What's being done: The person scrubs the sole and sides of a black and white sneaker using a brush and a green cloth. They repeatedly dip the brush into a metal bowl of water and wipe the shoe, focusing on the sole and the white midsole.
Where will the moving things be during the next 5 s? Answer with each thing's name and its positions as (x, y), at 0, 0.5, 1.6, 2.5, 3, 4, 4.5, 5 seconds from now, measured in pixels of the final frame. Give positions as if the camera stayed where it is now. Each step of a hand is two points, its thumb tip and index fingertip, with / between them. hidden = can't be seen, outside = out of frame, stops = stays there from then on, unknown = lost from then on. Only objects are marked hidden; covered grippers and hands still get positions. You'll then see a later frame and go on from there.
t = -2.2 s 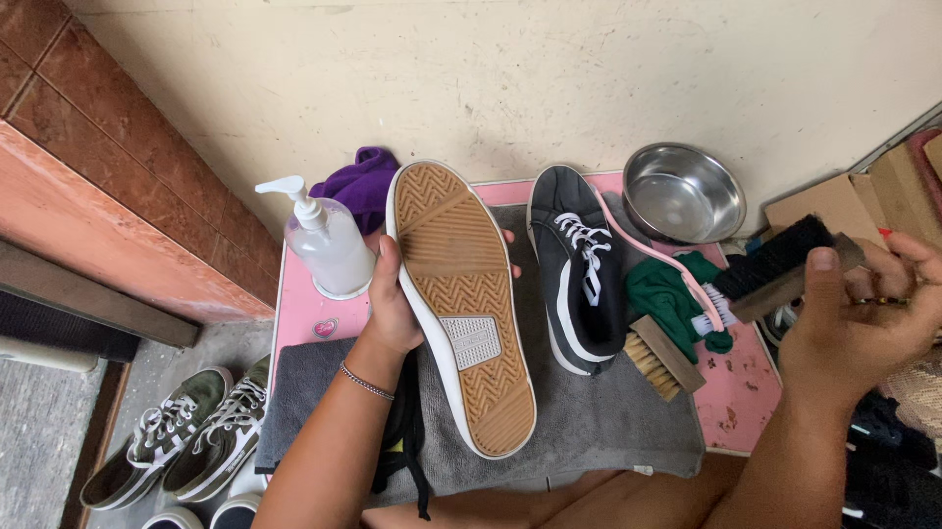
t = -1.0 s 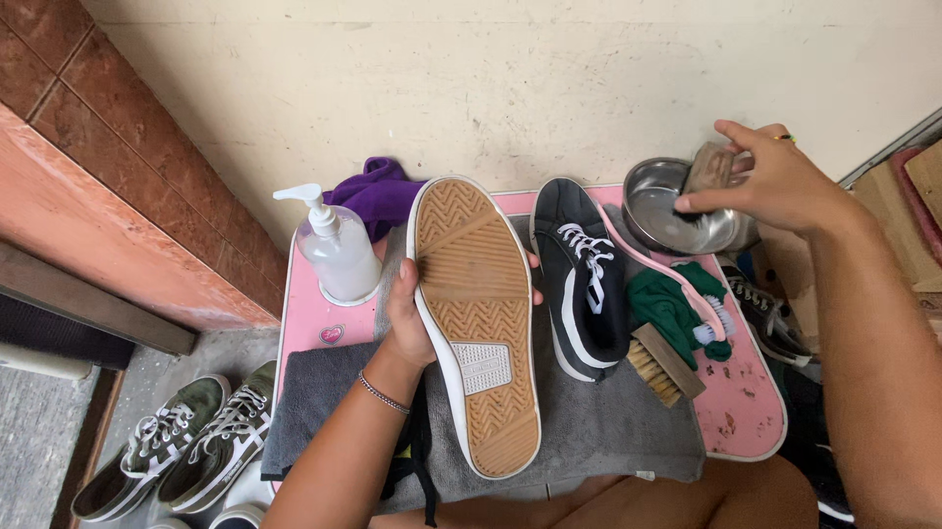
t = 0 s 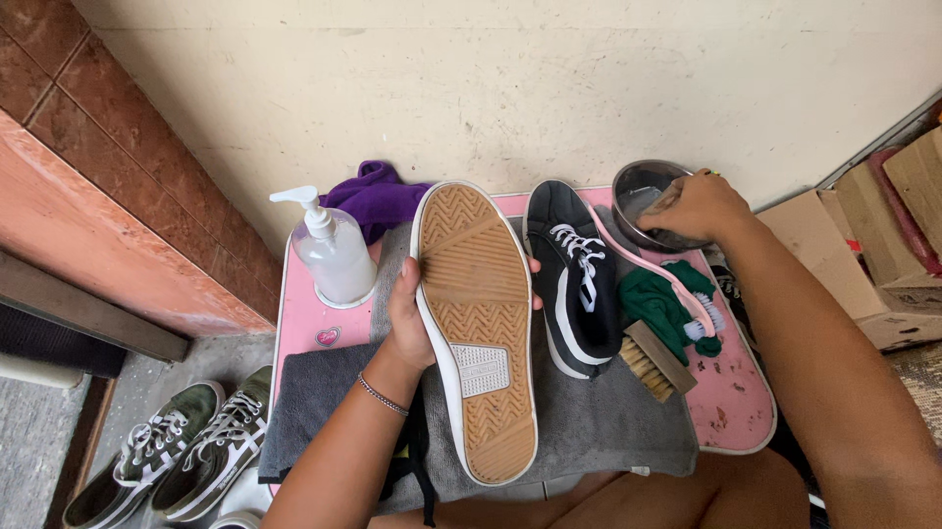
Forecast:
black and white sneaker with tan sole: (474, 331) (477, 332) (492, 341) (499, 346) (485, 341) (481, 332) (488, 334) (475, 340)
wooden brush with black bristles: (662, 204) (743, 121) (682, 171) (516, 187) (457, 308) (494, 368) (499, 190) (460, 298)
left hand: (408, 253)/(502, 230) (412, 261)/(509, 239) (427, 244)/(534, 245) (449, 240)/(520, 251) (432, 230)/(506, 237) (427, 227)/(508, 231) (438, 233)/(504, 242) (429, 231)/(488, 239)
right hand: (625, 229)/(676, 190) (737, 116)/(777, 90) (644, 202)/(705, 130) (478, 220)/(529, 134) (448, 365)/(421, 246) (471, 424)/(478, 324) (462, 225)/(501, 144) (436, 345)/(451, 249)

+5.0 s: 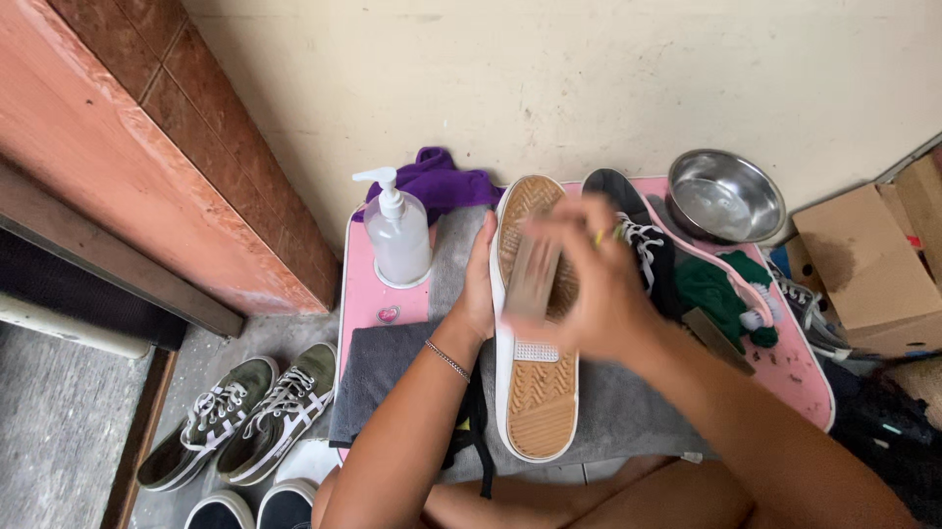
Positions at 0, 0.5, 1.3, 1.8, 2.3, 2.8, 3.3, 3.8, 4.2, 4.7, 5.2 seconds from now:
wooden brush with black bristles: (533, 273) (550, 375) (545, 277) (595, 250) (553, 369) (527, 427) (579, 374) (554, 421) (561, 265) (510, 242) (552, 210)
left hand: (494, 212)/(551, 220) (492, 208)/(573, 213) (507, 213)/(569, 220) (494, 213)/(559, 217) (489, 208)/(553, 217) (490, 209)/(567, 220) (490, 218)/(567, 228) (491, 210)/(574, 225) (496, 213)/(559, 217) (492, 206)/(564, 219) (491, 209)/(573, 218)
right hand: (507, 318)/(527, 226) (529, 434)/(532, 342) (523, 325)/(531, 240) (558, 288)/(599, 209) (525, 416)/(544, 326) (504, 486)/(507, 393) (544, 420)/(580, 334) (538, 483)/(528, 393) (544, 315)/(552, 224) (492, 288)/(492, 198) (527, 260)/(544, 165)

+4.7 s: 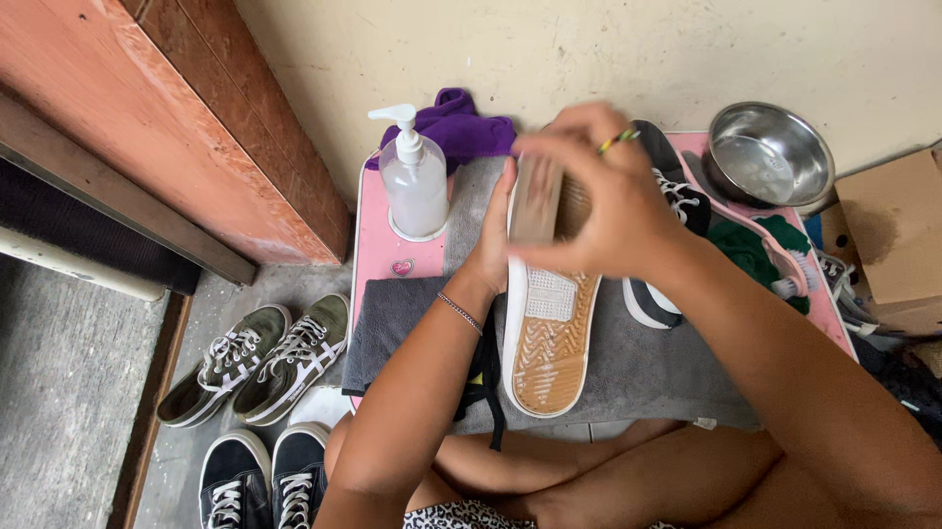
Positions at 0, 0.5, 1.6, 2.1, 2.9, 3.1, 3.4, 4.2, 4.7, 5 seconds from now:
wooden brush with black bristles: (536, 197) (583, 162) (592, 267) (589, 144) (550, 252) (599, 185) (583, 210) (547, 216) (579, 243) (632, 199)
left hand: (516, 158)/(593, 175) (514, 162)/(602, 175) (511, 164)/(588, 176) (523, 164)/(594, 181) (513, 158)/(581, 172) (512, 158)/(601, 162) (521, 161)/(596, 168) (521, 164)/(572, 171) (517, 162)/(592, 177) (513, 165)/(583, 182)
right hand: (513, 246)/(519, 146) (553, 217)/(579, 111) (560, 311)/(593, 219) (549, 192)/(591, 107) (521, 296)/(541, 203) (559, 219)/(608, 135) (545, 255)/(583, 167) (515, 259)/(540, 165) (550, 287)/(579, 192) (594, 237)/(644, 154)

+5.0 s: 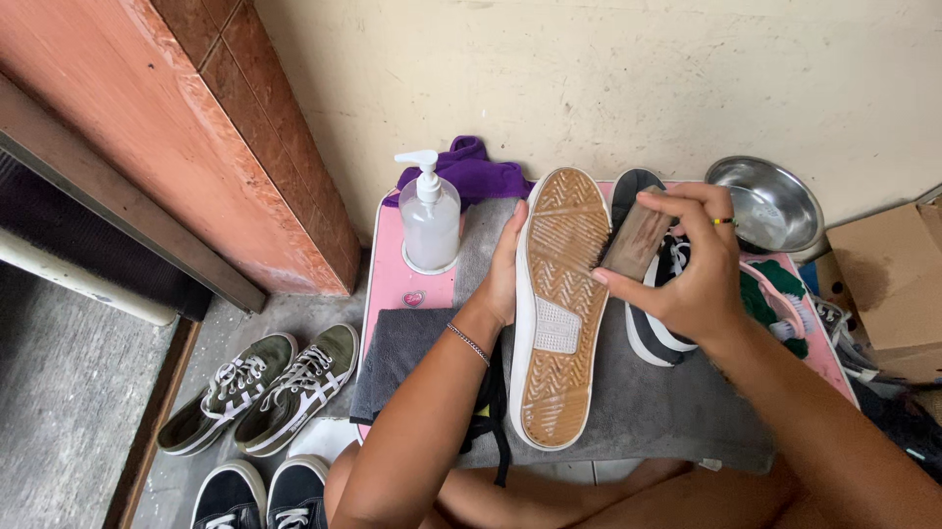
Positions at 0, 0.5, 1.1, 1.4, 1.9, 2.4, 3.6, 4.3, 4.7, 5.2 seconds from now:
wooden brush with black bristles: (634, 240) (558, 260) (595, 189) (641, 234) (558, 281) (593, 263) (535, 438) (582, 360) (569, 427) (567, 447)
left hand: (523, 205)/(588, 223) (530, 195)/(587, 207) (532, 192)/(595, 207) (529, 200)/(596, 215) (526, 189)/(591, 200) (526, 201)/(592, 207) (517, 198)/(584, 212) (521, 197)/(571, 206) (524, 189)/(575, 199) (519, 202)/(573, 215)
right hand: (599, 274)/(645, 200) (525, 311)/(548, 215) (558, 242)/(590, 156) (609, 270)/(651, 190) (529, 333)/(538, 234) (573, 312)/(585, 224) (522, 489)/(512, 411) (548, 409)/(576, 318) (540, 484)/(556, 384) (546, 494)/(549, 412)

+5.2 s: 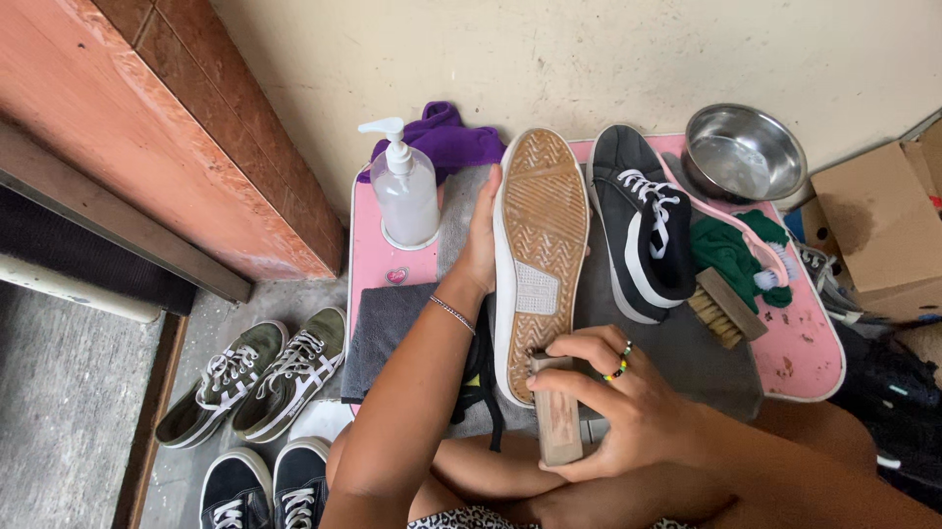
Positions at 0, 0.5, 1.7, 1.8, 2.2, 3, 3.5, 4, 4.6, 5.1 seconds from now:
wooden brush with black bristles: (556, 411) (547, 300) (559, 404) (552, 387) (537, 268) (591, 129) (558, 282) (562, 101) (582, 123) (602, 266)
left hand: (496, 169)/(553, 178) (497, 169)/(567, 179) (500, 160)/(561, 170) (506, 164)/(578, 180) (512, 164)/(574, 179) (503, 162)/(573, 173) (490, 165)/(557, 166) (507, 170)/(584, 194) (506, 164)/(569, 175) (507, 168)/(568, 181)
right hand: (539, 458)/(536, 380) (517, 340)/(533, 260) (534, 457)/(540, 371) (536, 437)/(527, 357) (513, 324)/(509, 232) (556, 173)/(598, 89) (538, 341)/(535, 252) (523, 129)/(571, 61) (548, 172)/(590, 85) (583, 317)/(596, 221)

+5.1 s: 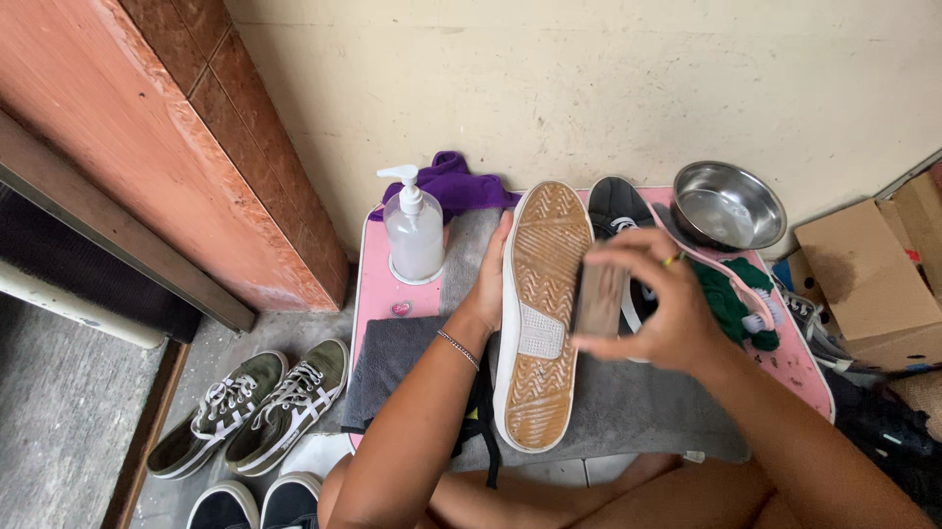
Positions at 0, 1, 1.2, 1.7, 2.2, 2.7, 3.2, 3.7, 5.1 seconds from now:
wooden brush with black bristles: (598, 298) (539, 230) (538, 213) (560, 226) (537, 298) (560, 223) (585, 199) (581, 200) (540, 366)
left hand: (510, 208)/(566, 221) (507, 192)/(566, 207) (493, 188)/(561, 200) (504, 209)/(565, 202) (516, 211)/(552, 253) (518, 211)/(572, 214) (524, 216)/(591, 241) (519, 218)/(584, 262) (520, 203)/(567, 221)
right hand: (580, 347)/(592, 257) (519, 274)/(535, 194) (512, 256)/(539, 178) (531, 262)/(557, 188) (517, 350)/(516, 265) (538, 276)/(546, 189) (568, 249)/(581, 158) (558, 234)/(587, 158) (530, 422)/(520, 329)

